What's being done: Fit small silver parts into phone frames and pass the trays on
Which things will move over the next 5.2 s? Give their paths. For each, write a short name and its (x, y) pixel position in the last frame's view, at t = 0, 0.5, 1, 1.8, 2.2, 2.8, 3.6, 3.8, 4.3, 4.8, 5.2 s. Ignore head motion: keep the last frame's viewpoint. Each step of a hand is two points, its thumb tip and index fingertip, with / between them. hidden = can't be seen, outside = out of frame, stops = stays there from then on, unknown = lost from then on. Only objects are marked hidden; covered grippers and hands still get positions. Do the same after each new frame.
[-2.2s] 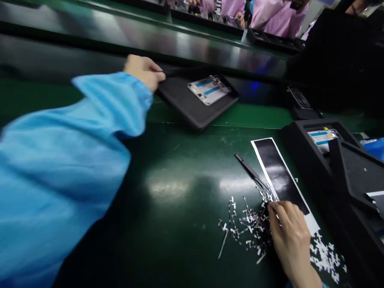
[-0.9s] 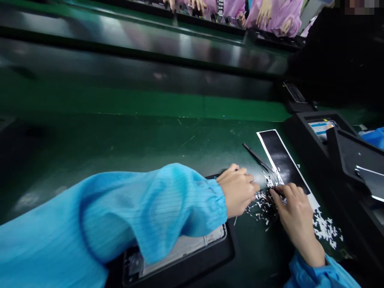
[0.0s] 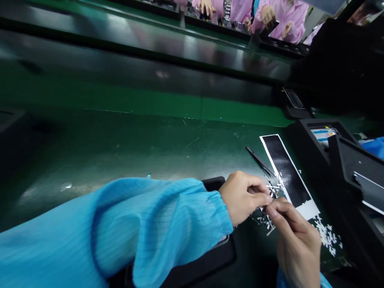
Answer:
small silver part: (268, 203) (256, 219) (248, 253) (209, 205) (207, 203) hidden hidden hidden hidden hidden hidden
left hand: (273, 201)/(272, 202) (252, 222)/(256, 228) (238, 242)/(236, 264) (212, 208)/(207, 217) (204, 207)/(204, 208) (204, 197)/(201, 206) (201, 199)/(198, 211) (202, 200)/(198, 212) (203, 200)/(199, 211) (203, 205)/(200, 210) (202, 203)/(202, 210)
right hand: (272, 212)/(269, 208) (264, 222)/(261, 219) (255, 251)/(248, 259) (328, 241)/(324, 243) unknown

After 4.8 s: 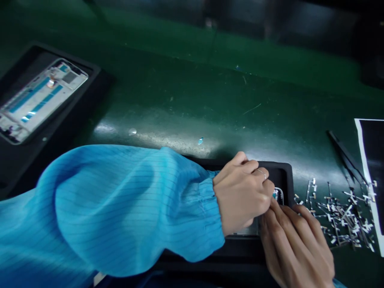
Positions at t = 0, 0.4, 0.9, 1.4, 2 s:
left hand: (262, 192)/(257, 195) (263, 190)/(259, 196) (270, 190)/(263, 196) (272, 196)/(263, 197) (258, 187)/(253, 193)

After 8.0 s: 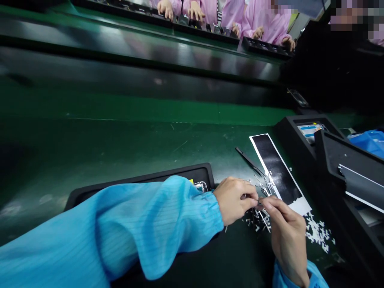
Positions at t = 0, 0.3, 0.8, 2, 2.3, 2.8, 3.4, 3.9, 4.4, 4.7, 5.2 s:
black tray with phone frame: (162, 176) (162, 176) (162, 176) (159, 229) (158, 236) (152, 246) stops
small silver part: (259, 202) (265, 207) (247, 209) (185, 172) (186, 188) (182, 193) hidden hidden hidden hidden hidden
left hand: (256, 203)/(258, 208) (263, 212)/(266, 217) (251, 212)/(248, 214) (182, 182)/(181, 186) (180, 188)/(181, 194) (179, 189)/(178, 197) (178, 189)/(178, 198) (179, 189)/(178, 197) (178, 189)/(178, 199) (178, 190)/(178, 199) (177, 194)/(177, 200)
right hand: (265, 206)/(261, 203) (268, 205)/(262, 210) (313, 227)/(316, 237) (181, 259)/(179, 248) (168, 271)/(160, 274) (194, 230)/(184, 218) (193, 228)/(186, 216) (190, 226)/(184, 214) stops

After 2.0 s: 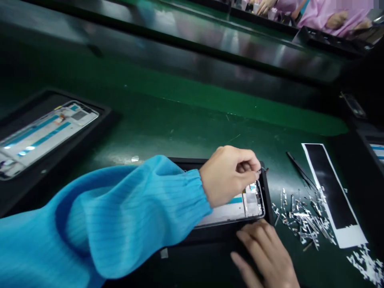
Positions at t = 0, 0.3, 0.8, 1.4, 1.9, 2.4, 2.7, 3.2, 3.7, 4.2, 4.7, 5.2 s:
black tray with phone frame: (219, 212) (218, 217) (218, 226) stops
small silver part: (263, 170) (245, 182) (241, 185) hidden hidden hidden hidden hidden hidden hidden hidden hidden
left hand: (257, 178)/(259, 182) (239, 181)/(240, 186) (239, 181)/(234, 188) (239, 181)/(235, 188) (240, 181)/(235, 188) (239, 181)/(235, 189) (238, 182)/(235, 189) (236, 185)/(235, 191) (238, 182)/(236, 188) (237, 183)/(233, 190) (232, 182)/(231, 191) (227, 182)/(228, 185)
right hand: (244, 246)/(238, 235) (233, 253)/(218, 250) (250, 223)/(242, 209) (247, 221)/(241, 207) (246, 218)/(240, 205) (245, 216)/(239, 204) (243, 216)/(237, 204) (246, 217)/(237, 205) (247, 212)/(239, 203) (247, 212)/(239, 203) (244, 212)/(236, 201) (243, 210)/(236, 204)

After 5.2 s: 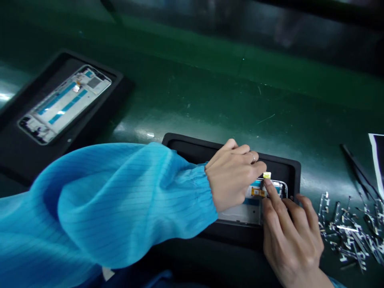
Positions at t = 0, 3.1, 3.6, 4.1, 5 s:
black tray with phone frame: hidden outside outside (359, 53) (221, 193)
left hand: (252, 175)/(252, 179) (327, 100)/(332, 84) (382, 110)/outside (308, 61)/(298, 55) (184, 137)/(191, 136)
right hand: (271, 213)/(260, 202) (271, 216)/(253, 207) unknown

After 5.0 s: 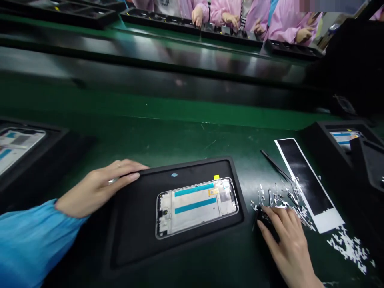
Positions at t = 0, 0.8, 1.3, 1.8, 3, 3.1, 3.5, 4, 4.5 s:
black tray with phone frame: (179, 212) (184, 220) (184, 229) (213, 250) stops
small silver part: hidden hidden hidden hidden hidden hidden (279, 212) (274, 217) (280, 245)
left hand: (140, 172)/(149, 171) (180, 177)/(198, 169) (202, 188)/(210, 179) (218, 195)/(224, 186) (264, 206)/(268, 207) (266, 206)/(270, 207) (277, 208)/(278, 205) (272, 216)/(272, 225) (278, 238)/(278, 254)
right hand: (264, 224)/(262, 211) (257, 215)/(258, 214) (258, 204)/(258, 208) (261, 208)/(257, 211) (276, 216)/(268, 217) (276, 216)/(269, 218) (284, 219)/(282, 216) (277, 228)/(274, 220) (290, 251)/(284, 262)

